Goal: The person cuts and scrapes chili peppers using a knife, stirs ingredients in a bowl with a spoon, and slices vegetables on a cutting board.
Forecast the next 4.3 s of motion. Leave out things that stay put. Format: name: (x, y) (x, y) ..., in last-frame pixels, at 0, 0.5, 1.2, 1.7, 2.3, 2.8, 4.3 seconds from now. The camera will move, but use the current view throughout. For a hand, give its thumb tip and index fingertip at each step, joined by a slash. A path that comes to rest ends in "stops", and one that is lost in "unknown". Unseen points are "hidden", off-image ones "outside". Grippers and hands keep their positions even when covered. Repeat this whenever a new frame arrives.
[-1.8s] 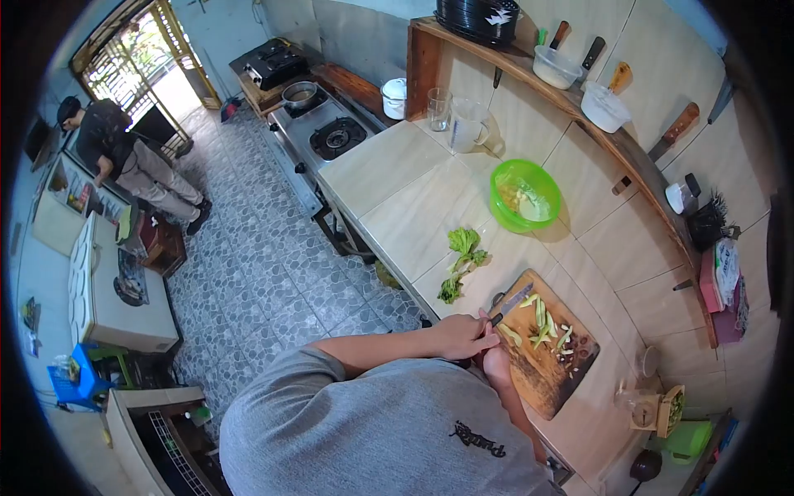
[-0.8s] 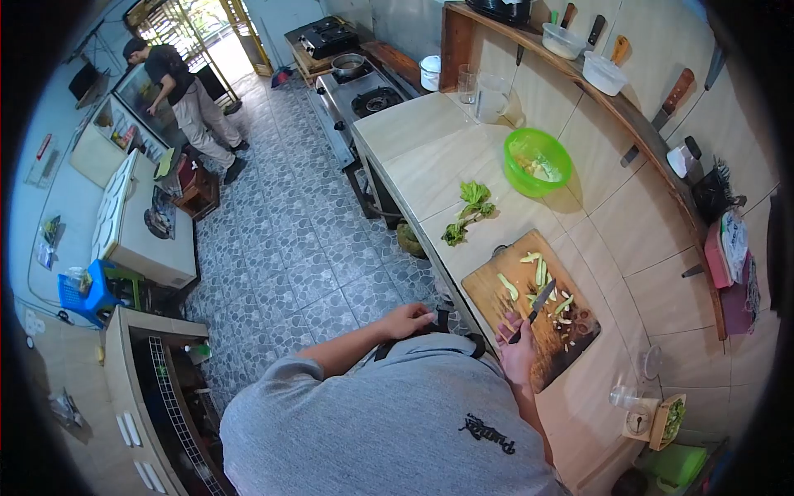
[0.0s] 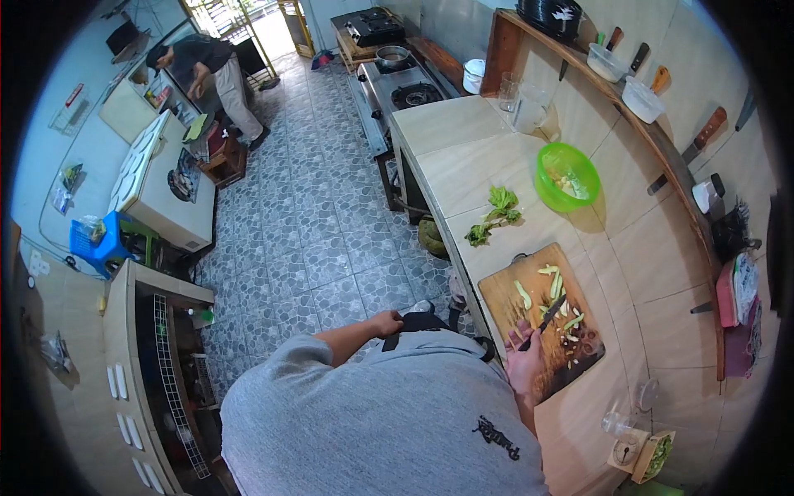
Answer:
black-handled kitchen knife: (545, 320) (546, 320) (555, 322) (555, 315) (548, 317) (552, 325) (571, 333)
left hand: (400, 323)/(400, 322) (404, 266)/(405, 261) (150, 252)/(250, 99) (65, 183)/(123, 59) (94, 225)/(147, 93) (105, 238)/(172, 90) unknown
right hand: (539, 331)/(527, 330) (537, 333)/(523, 334) (544, 336)/(528, 337) (545, 330)/(530, 335) (540, 332)/(526, 336) (545, 337)/(531, 341) (561, 343)/(548, 345)

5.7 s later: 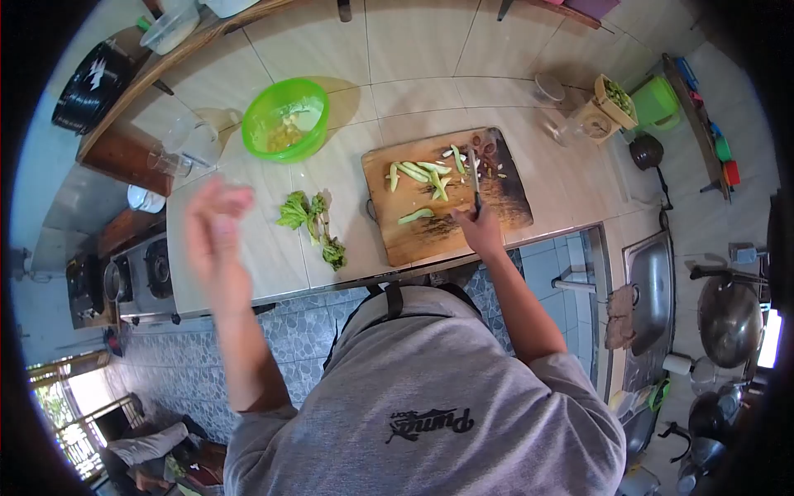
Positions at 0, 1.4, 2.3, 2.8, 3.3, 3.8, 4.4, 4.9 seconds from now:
black-handled kitchen knife: (475, 181) (458, 248) (658, 247) (610, 319) (553, 314) (469, 297) (402, 272) (537, 156)
long pale green chili pepper piece: (439, 186) (443, 258) (555, 230) (557, 231) (513, 222) (470, 209) (451, 205) (446, 224)
left hand: (222, 212)/(218, 179) (428, 258)/(451, 254) (607, 287)/(608, 271) (623, 294)/(626, 287) (557, 290)/(547, 288) (490, 281)/(464, 275) (420, 278)/(412, 257) (409, 266)/(401, 256)
right hand: (455, 212)/(470, 215) (483, 254)/(486, 236) (652, 262)/(661, 249) (625, 333)/(630, 317) (581, 343)/(584, 335) (511, 338)/(516, 332) (450, 322)/(460, 319) (472, 219)/(502, 225)

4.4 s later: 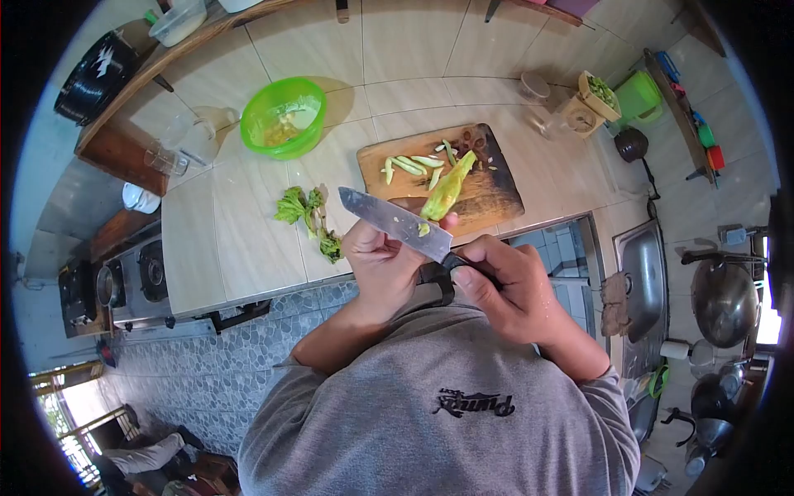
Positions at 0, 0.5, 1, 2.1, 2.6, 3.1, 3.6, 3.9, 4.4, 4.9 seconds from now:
black-handled kitchen knife: (412, 231) (527, 124) (506, 119) (398, 288) (408, 291) (402, 291) (413, 295) (422, 294) (430, 292) (448, 291)
long pale green chili pepper piece: (448, 187) (441, 203) (442, 233) (383, 239) (382, 242) (390, 243) (408, 245) (415, 241) (424, 245) (432, 246)
left hand: (430, 234)/(420, 216) (417, 228)/(409, 220) (409, 229)/(448, 248) (366, 269)/(393, 256) (361, 269)/(394, 258) (364, 270)/(401, 262) (394, 270)/(411, 268) (404, 271)/(412, 266) (405, 280)/(434, 263) (413, 269)/(439, 269)
right hand: (460, 276)/(469, 274) (473, 182)/(500, 189) (455, 211)/(493, 187) (433, 313)/(455, 297) (444, 310)/(464, 298) (440, 308)/(461, 296) (455, 313)/(475, 300) (463, 312)/(484, 301) (473, 308)/(493, 301) (484, 307)/(502, 298)

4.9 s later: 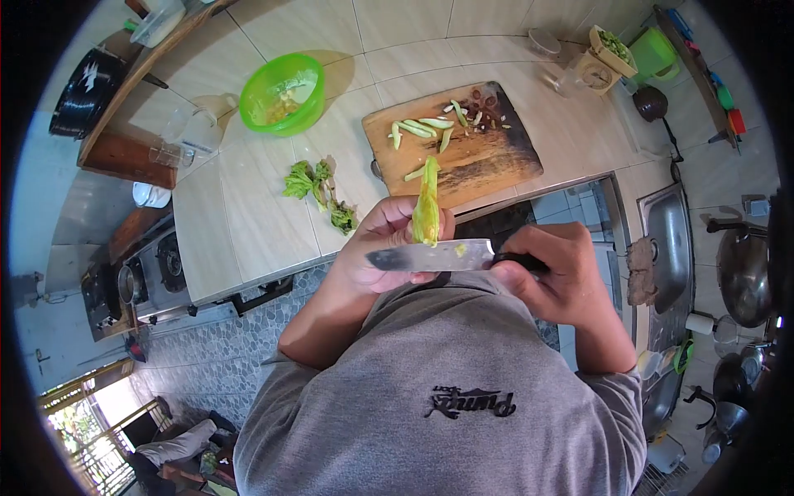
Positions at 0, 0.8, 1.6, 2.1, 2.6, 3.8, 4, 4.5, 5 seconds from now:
black-handled kitchen knife: (450, 257) (452, 249) (459, 272) (452, 275) (466, 262) (476, 259) (460, 254) (457, 256) (475, 255)
long pale green chili pepper piece: (427, 205) (445, 203) (451, 217) (441, 221) (445, 211) stops
left hand: (406, 232)/(438, 232) (425, 245)/(457, 233) (441, 255)/(458, 248) (432, 259)/(454, 254) (445, 253)/(447, 248) (429, 223)/(447, 218) (437, 237)/(450, 220) (434, 230)/(447, 219) (435, 238)/(445, 211)
right hand: (492, 274)/(513, 263) (495, 268)/(517, 261) (503, 289)/(527, 280) (499, 289)/(520, 279) (511, 278)/(534, 269) (514, 276)/(538, 266) (503, 273)/(528, 263) (501, 274)/(524, 262) (515, 273)/(536, 265)

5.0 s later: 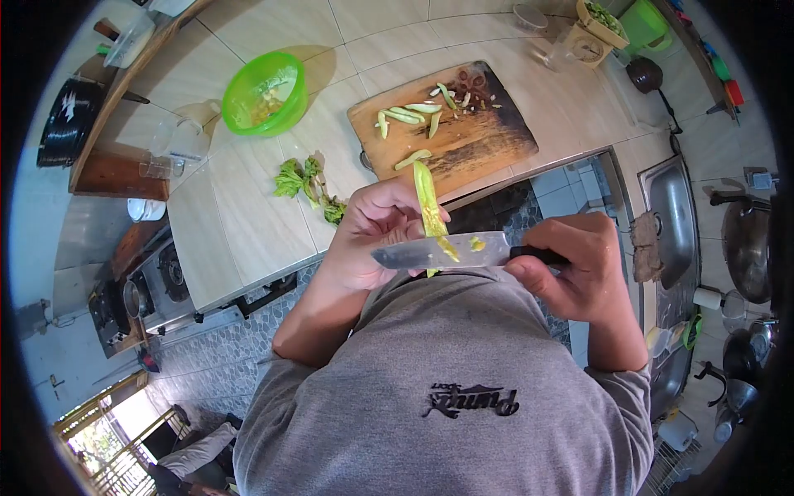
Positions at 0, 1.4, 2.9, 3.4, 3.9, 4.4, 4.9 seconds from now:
black-handled kitchen knife: (462, 250) (457, 272) (456, 267) (450, 261) (438, 257) (444, 261) (442, 263)
long pale green chili pepper piece: (428, 201) (444, 216) (426, 206) (423, 203) (423, 197) (417, 203) (423, 211)
left hand: (416, 236)/(427, 205) (416, 233)/(442, 208) (412, 209)/(431, 197) (404, 213)/(429, 190) (405, 207)/(429, 189) (406, 216)/(423, 192) (420, 232)/(429, 202)
right hand: (506, 268)/(530, 256) (502, 288)/(527, 275) (500, 278)/(524, 269) (495, 270)/(516, 261) (482, 269)/(514, 253) (488, 273)/(519, 260) (488, 277)/(518, 264)

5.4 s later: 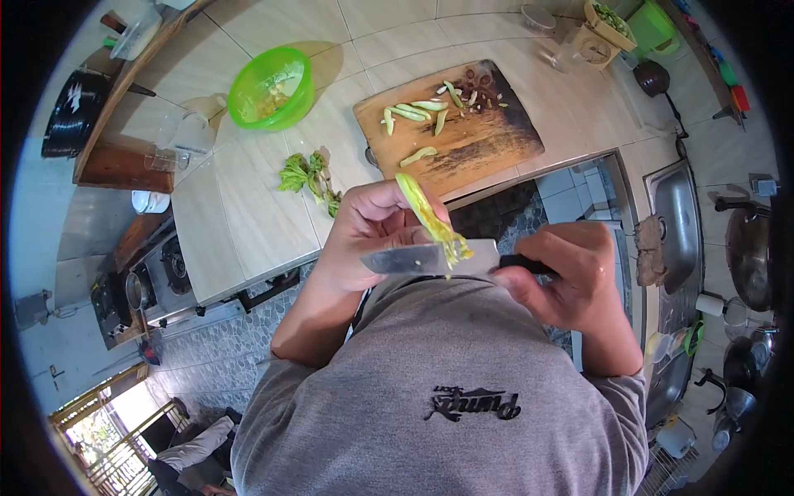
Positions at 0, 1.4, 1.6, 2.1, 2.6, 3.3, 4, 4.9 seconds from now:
black-handled kitchen knife: (449, 258) (459, 260) (460, 265) (456, 266) (459, 264) (462, 270) (461, 267) (456, 267)
left hand: (433, 237)/(437, 212) (421, 233)/(432, 211) (408, 229)/(433, 206) (405, 226)/(439, 197) (417, 225)/(440, 203) (415, 224)/(437, 197) (416, 225)/(439, 197) (415, 237)/(438, 208)

